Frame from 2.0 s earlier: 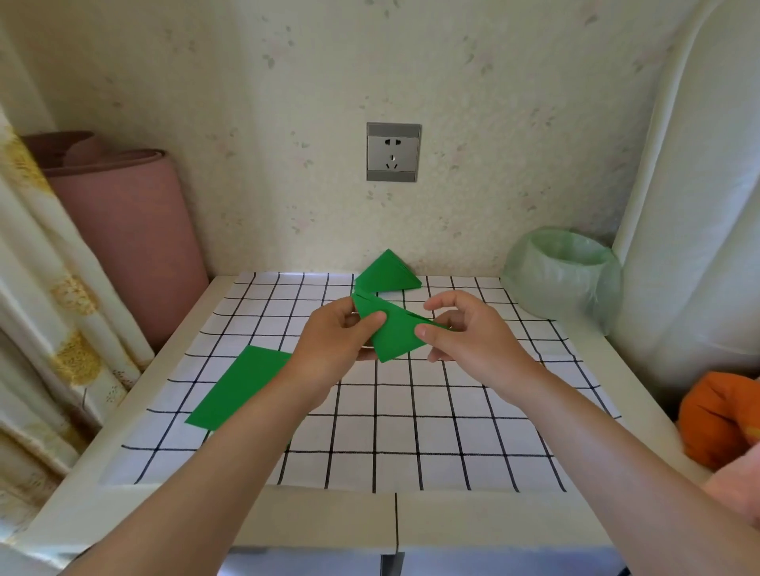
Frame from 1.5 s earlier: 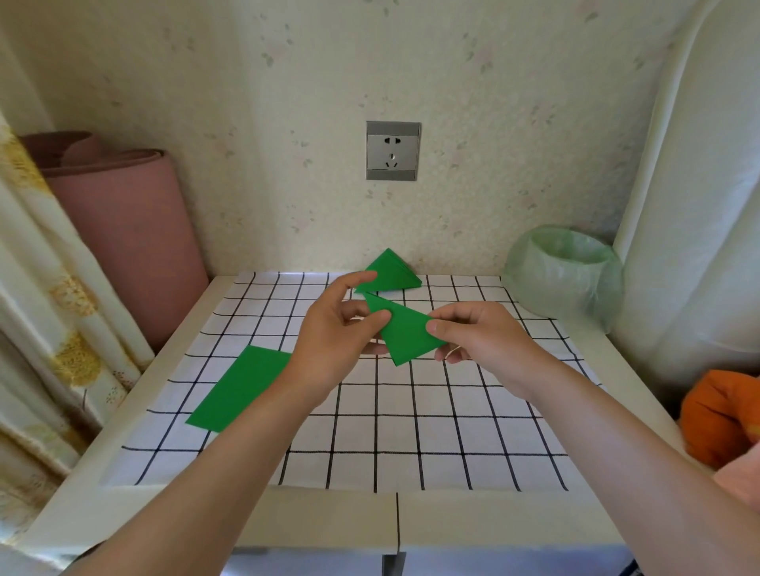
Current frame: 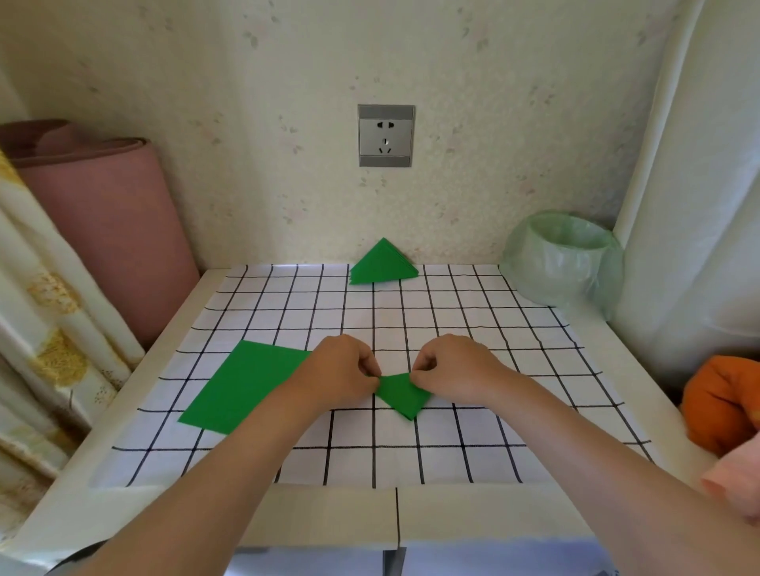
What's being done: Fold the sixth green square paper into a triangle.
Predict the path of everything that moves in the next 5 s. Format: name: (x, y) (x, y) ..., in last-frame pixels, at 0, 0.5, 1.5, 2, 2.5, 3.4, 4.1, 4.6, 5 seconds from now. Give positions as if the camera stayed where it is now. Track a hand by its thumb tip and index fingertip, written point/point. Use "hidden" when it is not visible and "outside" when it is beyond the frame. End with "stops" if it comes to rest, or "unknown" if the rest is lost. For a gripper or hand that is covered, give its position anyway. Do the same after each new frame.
green origami paper: (405, 394) (404, 399) (428, 389) (433, 389) (439, 381) (418, 392) (422, 394) (411, 393) (410, 396)
left hand: (374, 378)/(380, 378) (377, 380)/(397, 381) (416, 399)/(422, 400) (418, 401)/(440, 385) (434, 406)/(450, 380) (416, 427)/(421, 421) (425, 417)/(422, 388) (399, 366)/(407, 371) (402, 405)/(408, 389)
right hand: (411, 373)/(413, 379) (403, 374)/(405, 371) (452, 421)/(425, 410) (466, 388)/(446, 376) (469, 411)/(446, 389) (457, 391)/(443, 391) (428, 401)/(417, 378) (424, 363)/(420, 364) (416, 412)/(407, 387)

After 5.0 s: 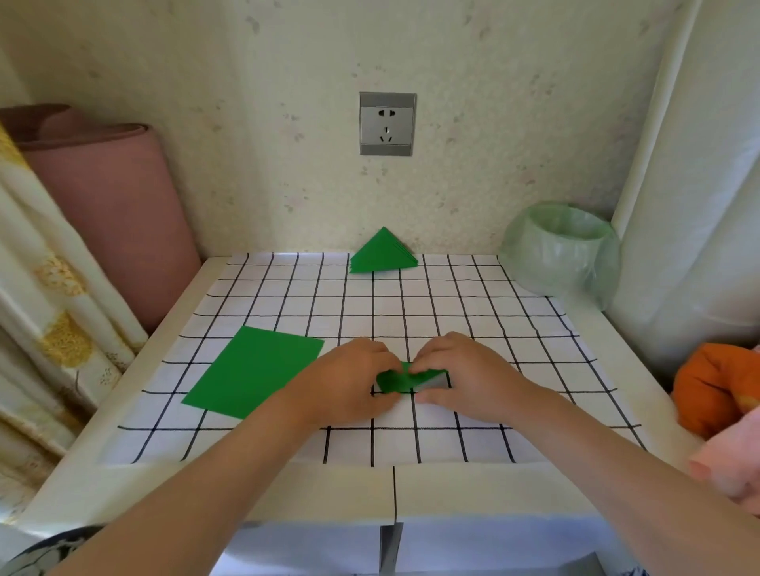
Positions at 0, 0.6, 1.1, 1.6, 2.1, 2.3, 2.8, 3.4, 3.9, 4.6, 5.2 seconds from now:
green origami paper: (408, 380) (407, 378) (404, 383) (375, 350) (379, 384) (383, 374) (394, 328) (412, 364) (432, 328) (381, 287) (383, 260)
left hand: (400, 389)/(407, 373) (401, 342)/(399, 350) (399, 344)/(397, 355) (362, 318)/(364, 329) (396, 346)/(398, 355) (386, 342)/(390, 350) (382, 299)/(389, 303) (403, 328)/(410, 337) (365, 337)/(372, 345) (357, 280)/(361, 279) (353, 274)/(354, 276)
right hand: (414, 396)/(405, 372) (422, 344)/(415, 348) (412, 348)/(411, 358) (449, 327)/(448, 337) (400, 351)/(401, 362) (404, 345)/(405, 357) (426, 314)/(418, 322) (406, 322)/(403, 325) (440, 291)/(433, 294) (408, 295)/(405, 296) (409, 262)/(406, 266)

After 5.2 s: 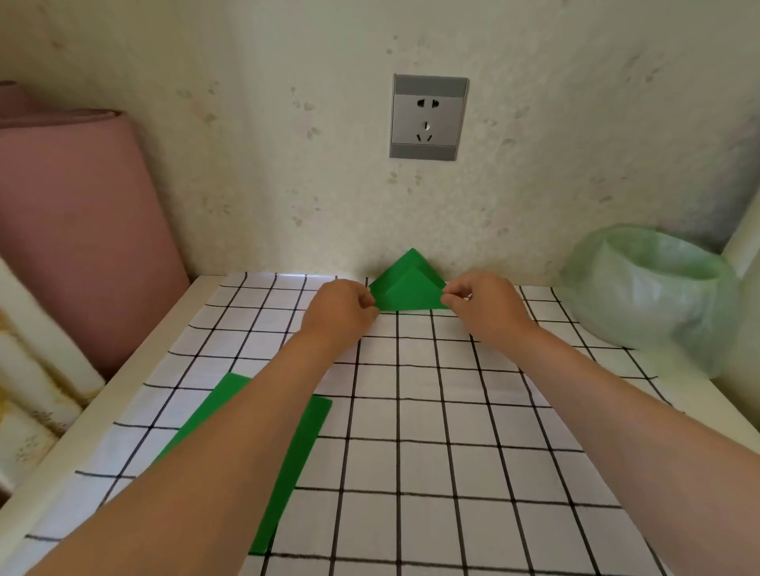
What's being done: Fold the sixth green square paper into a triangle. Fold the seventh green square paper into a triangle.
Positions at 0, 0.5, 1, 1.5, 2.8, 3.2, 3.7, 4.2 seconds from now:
green origami paper: (216, 410) (216, 410) (216, 410) (216, 410) (392, 428) (428, 407) (431, 422) (427, 428)
green square paper sheets: hidden hidden hidden hidden (353, 443) (400, 430) (413, 429) (299, 441)
left hand: (372, 306)/(373, 308) (374, 290)/(371, 282) (369, 294)/(364, 275) (341, 334)/(340, 308) (376, 473)/(377, 404) (410, 482)/(417, 429) (411, 513)/(406, 396) (385, 487)/(414, 403)
right hand: (445, 295)/(440, 299) (438, 294)/(441, 287) (436, 292)/(444, 281) (354, 354)/(348, 337) (416, 463)/(400, 414) (443, 438)/(475, 424) (471, 437)/(471, 439) (474, 462)/(500, 472)

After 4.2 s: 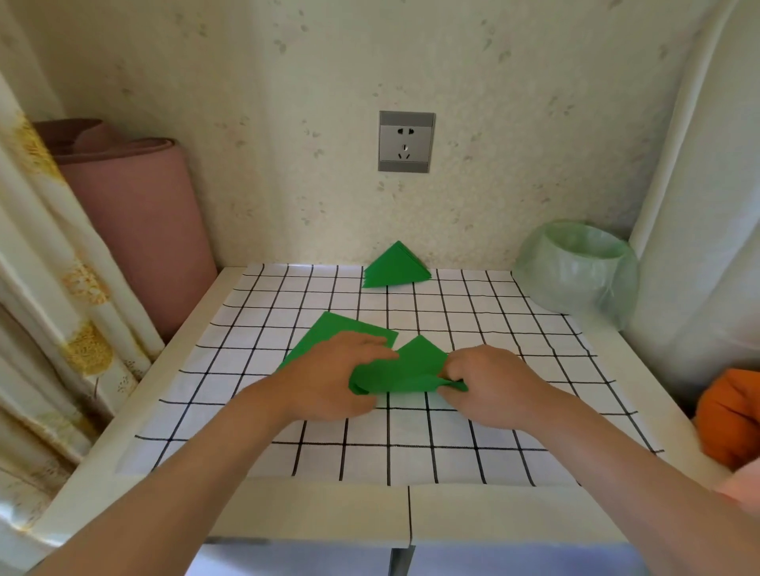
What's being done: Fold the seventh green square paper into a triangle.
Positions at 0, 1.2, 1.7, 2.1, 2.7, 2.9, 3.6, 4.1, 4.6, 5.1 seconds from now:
green origami paper: (408, 371) (425, 381) (421, 367) (415, 367) (414, 375) (414, 382) (429, 396) (425, 405) (421, 407) (433, 410)
left hand: (378, 399)/(397, 346) (408, 368)/(402, 375) (407, 347)/(405, 309) (408, 341)/(410, 315) (413, 342)/(424, 335) (415, 348)/(421, 344) (415, 365)/(439, 364) (415, 381)/(415, 351) (419, 383)/(422, 372) (424, 390)/(433, 392)
right hand: (440, 385)/(458, 393) (415, 351)/(412, 330) (420, 338)/(415, 341) (420, 339)/(422, 362) (420, 340)/(425, 360) (420, 347)/(429, 367) (430, 355)/(438, 370) (428, 373)/(432, 386) (420, 371)/(421, 357) (428, 375)/(420, 382)

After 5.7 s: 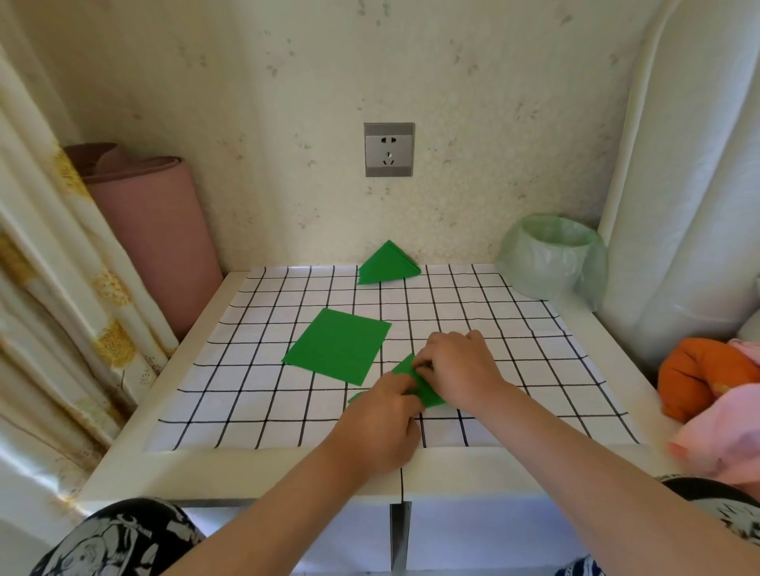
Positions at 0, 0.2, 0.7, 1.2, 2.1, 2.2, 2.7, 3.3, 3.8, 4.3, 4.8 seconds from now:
left hand: (409, 417)/(415, 416) (420, 403)/(412, 403) (416, 422)/(414, 417) (421, 435)/(421, 415) (353, 419)/(346, 427) (352, 422)/(347, 426) (413, 428)/(414, 402) (450, 435)/(445, 397) (446, 422)/(443, 392) (431, 402)/(427, 384) (423, 379)/(419, 382)
right hand: (419, 360)/(413, 367) (418, 360)/(410, 365) (417, 360)/(411, 363) (438, 412)/(431, 414) (445, 423)/(434, 421) (445, 423)/(433, 421) (439, 421)/(435, 421) (467, 423)/(460, 420) (493, 408)/(490, 408) (445, 399)/(446, 396) (433, 385)/(430, 375)

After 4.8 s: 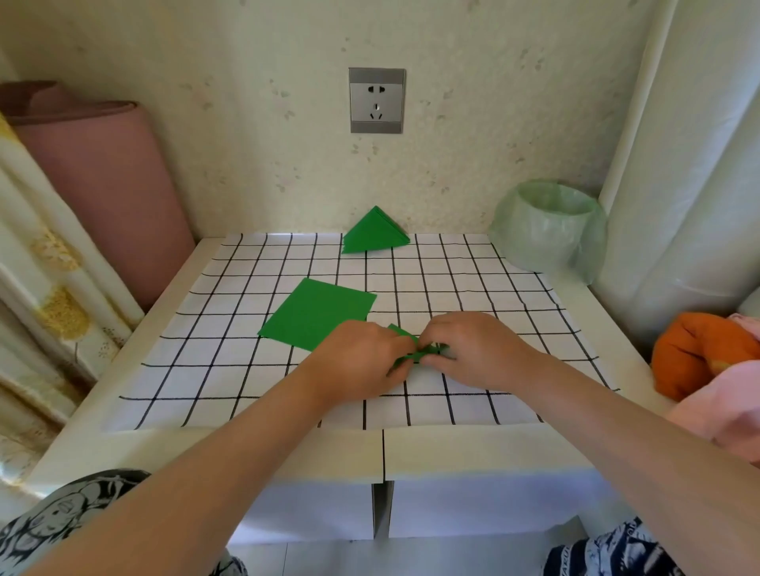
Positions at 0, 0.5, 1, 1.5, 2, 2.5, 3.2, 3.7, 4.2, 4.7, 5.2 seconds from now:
green origami paper: (414, 350) (405, 335) (392, 329) (367, 311) (383, 324) (393, 305) (383, 322) (383, 295) (392, 286) (396, 293) (405, 301)
left hand: (409, 354)/(405, 357) (402, 307)/(408, 311) (387, 297)/(388, 307) (353, 283)/(357, 292) (386, 296)/(391, 301) (317, 294)/(318, 301) (375, 297)/(385, 302) (365, 281)/(372, 285) (379, 308)/(394, 281) (386, 286)/(393, 273) (366, 283)/(374, 267)
right hand: (419, 360)/(416, 349) (413, 311)/(407, 307) (417, 304)/(418, 310) (426, 287)/(419, 280) (399, 300)/(390, 305) (429, 278)/(419, 285) (408, 284)/(409, 250) (405, 318)/(404, 295) (414, 288)/(414, 282) (415, 285)/(410, 286) (423, 286)/(416, 287)

